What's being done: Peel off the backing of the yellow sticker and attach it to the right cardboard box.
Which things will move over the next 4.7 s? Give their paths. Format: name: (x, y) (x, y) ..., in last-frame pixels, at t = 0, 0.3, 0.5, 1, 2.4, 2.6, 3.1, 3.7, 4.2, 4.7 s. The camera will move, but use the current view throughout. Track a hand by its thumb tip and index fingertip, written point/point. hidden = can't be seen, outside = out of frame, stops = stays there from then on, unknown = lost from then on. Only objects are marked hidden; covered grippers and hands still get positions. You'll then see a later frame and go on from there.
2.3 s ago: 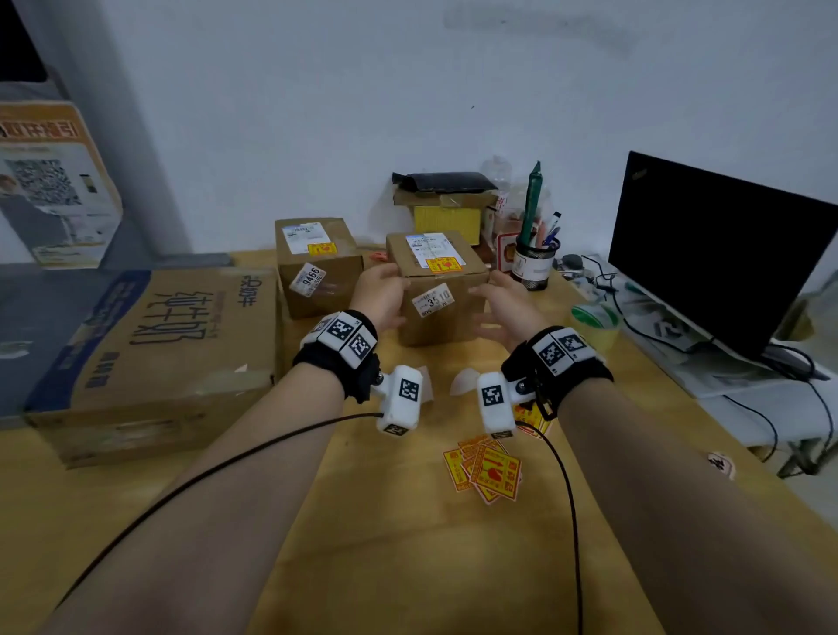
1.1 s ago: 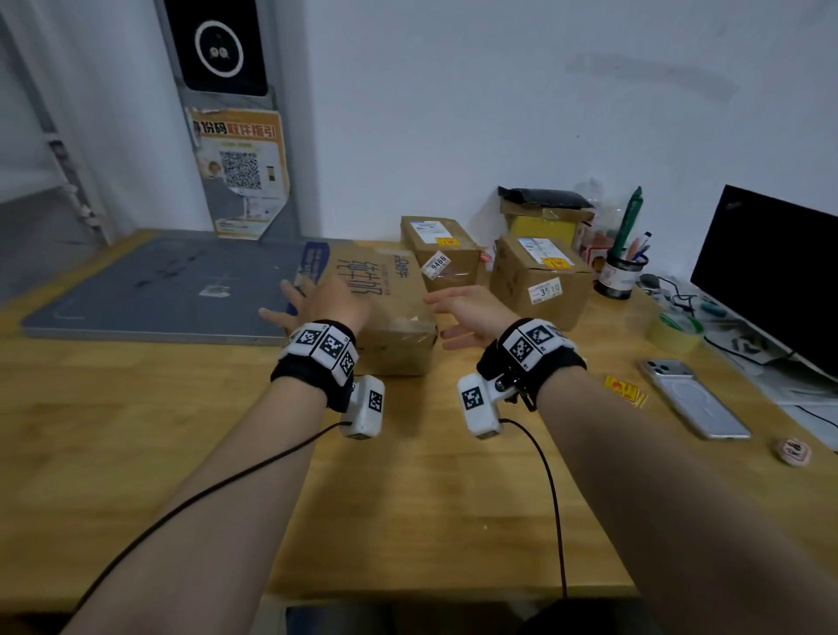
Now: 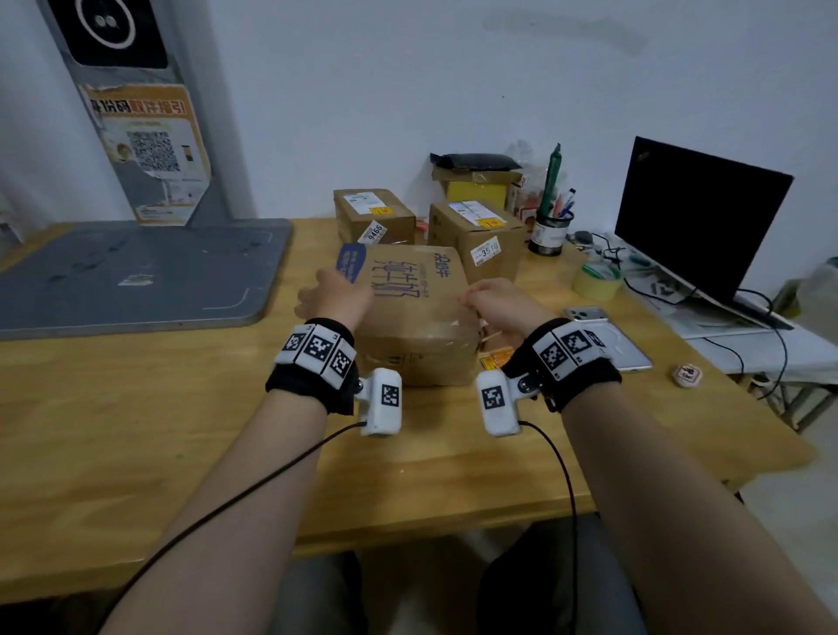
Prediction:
large cardboard milk carton with blue print: (409, 304) (427, 289) stops
yellow fragile sticker: (544, 337) (544, 337) (544, 337) (539, 335) (470, 213) (450, 224) (441, 242) (441, 226) (441, 216) (442, 213)
left hand: (369, 294)/(347, 282) (428, 261)/(414, 241) (481, 251)/(488, 240) (502, 259)/(520, 260) (463, 210)/(467, 217) (438, 212)/(442, 215) (426, 216)/(433, 226) (431, 207)/(441, 211) stops
right hand: (465, 300)/(458, 305) (518, 314)/(531, 324) (544, 329)/(563, 329) (539, 349)/(561, 344) (482, 219)/(475, 230) (449, 233)/(465, 245) (449, 228)/(447, 238) (441, 215)/(443, 215) (447, 210)/(446, 206) (449, 207)/(448, 202)

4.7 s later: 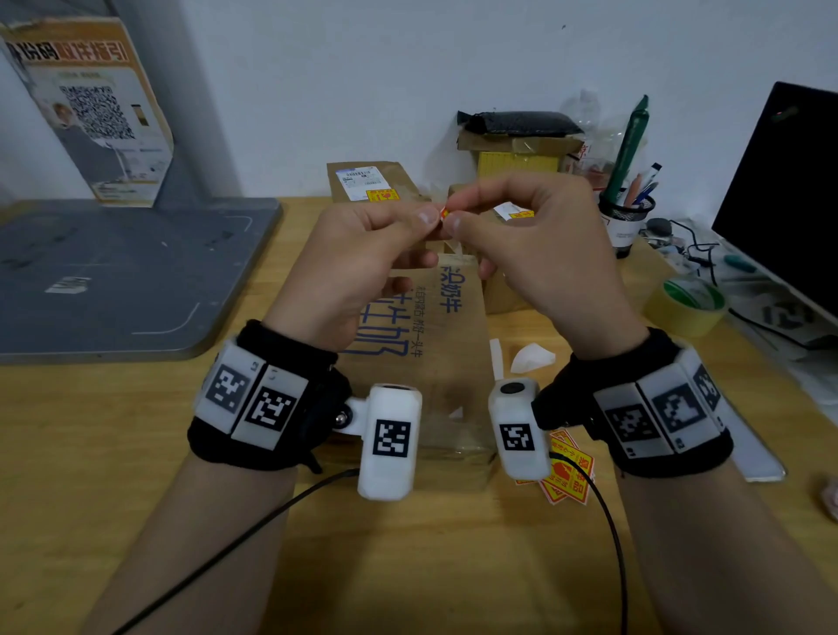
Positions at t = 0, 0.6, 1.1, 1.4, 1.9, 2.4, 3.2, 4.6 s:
yellow fragile sticker: (445, 223) (441, 220) (451, 219) (472, 203) (491, 180) (567, 168) (506, 216) (417, 363)
white sticker backing paper: hidden hidden (429, 213) (427, 208) (428, 196) (542, 243) (512, 349) hidden
left hand: (428, 214)/(449, 216) (429, 210)/(446, 216) (411, 207)/(432, 226) (388, 210)/(414, 222) (386, 202)/(407, 204) (501, 232)/(510, 241) (479, 193)/(484, 210) (364, 330)/(375, 353)
right hand: (456, 216)/(455, 209) (441, 211)/(454, 216) (469, 204)/(460, 219) (501, 194)/(493, 192) (521, 183)/(515, 183) (586, 172)/(576, 175) (537, 236)/(528, 218) (446, 353)/(448, 373)

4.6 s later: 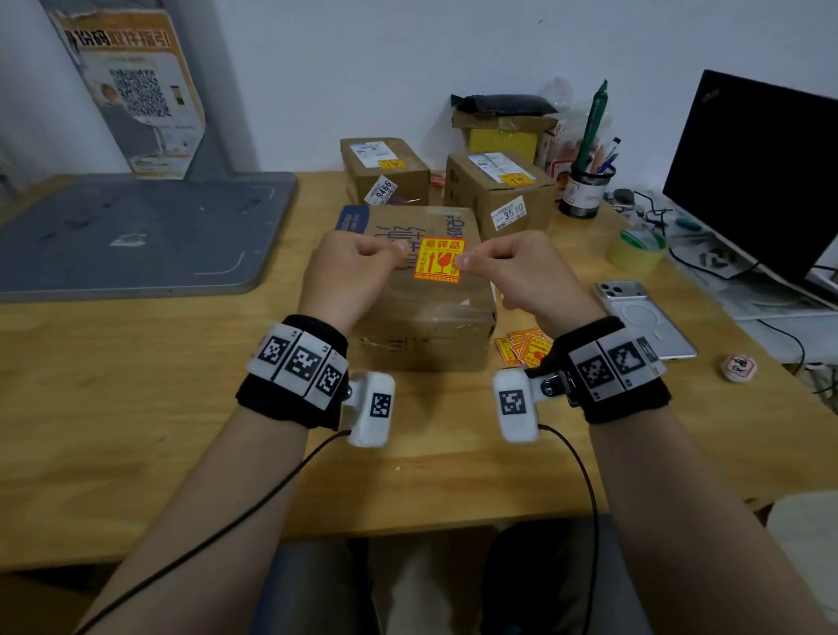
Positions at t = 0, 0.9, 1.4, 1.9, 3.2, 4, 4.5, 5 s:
yellow fragile sticker: (440, 259) (434, 292) (433, 298) stops
left hand: (404, 236)/(412, 253) (419, 277)/(415, 288) (415, 284)/(407, 300) (417, 280)/(408, 296) (415, 283)/(407, 303) (414, 287)/(406, 313) (412, 290)/(402, 315) (382, 242)/(398, 268)
right hand: (459, 253)/(461, 267) (450, 279)/(451, 293) (449, 289)/(464, 313) (447, 288)/(459, 307) (444, 294)/(463, 307) (443, 297)/(468, 307) (439, 298)/(470, 295) (448, 254)/(426, 278)

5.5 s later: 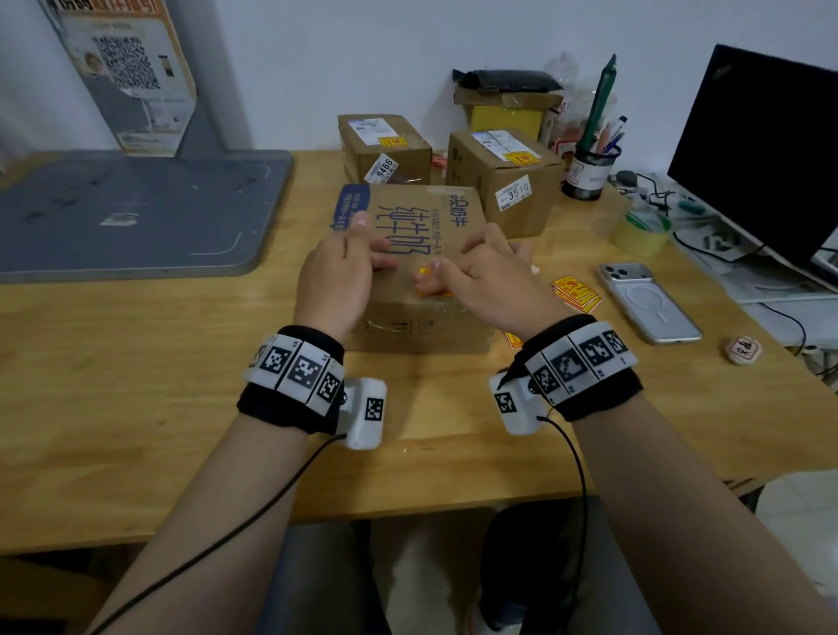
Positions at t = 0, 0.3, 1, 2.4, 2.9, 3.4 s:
large cardboard milk carton with blue print: (407, 262) (407, 262) (407, 262) (407, 262) (406, 259) (404, 231)
left hand: (354, 208)/(393, 245) (362, 210)/(392, 246) (377, 219)/(396, 248) (388, 240)/(400, 257) (369, 264)/(384, 255) (386, 243)/(398, 238)
right hand: (436, 256)/(416, 282) (435, 251)/(423, 280) (446, 254)/(438, 286) (468, 250)/(460, 295) (456, 304)/(452, 286) (449, 270)/(451, 256)

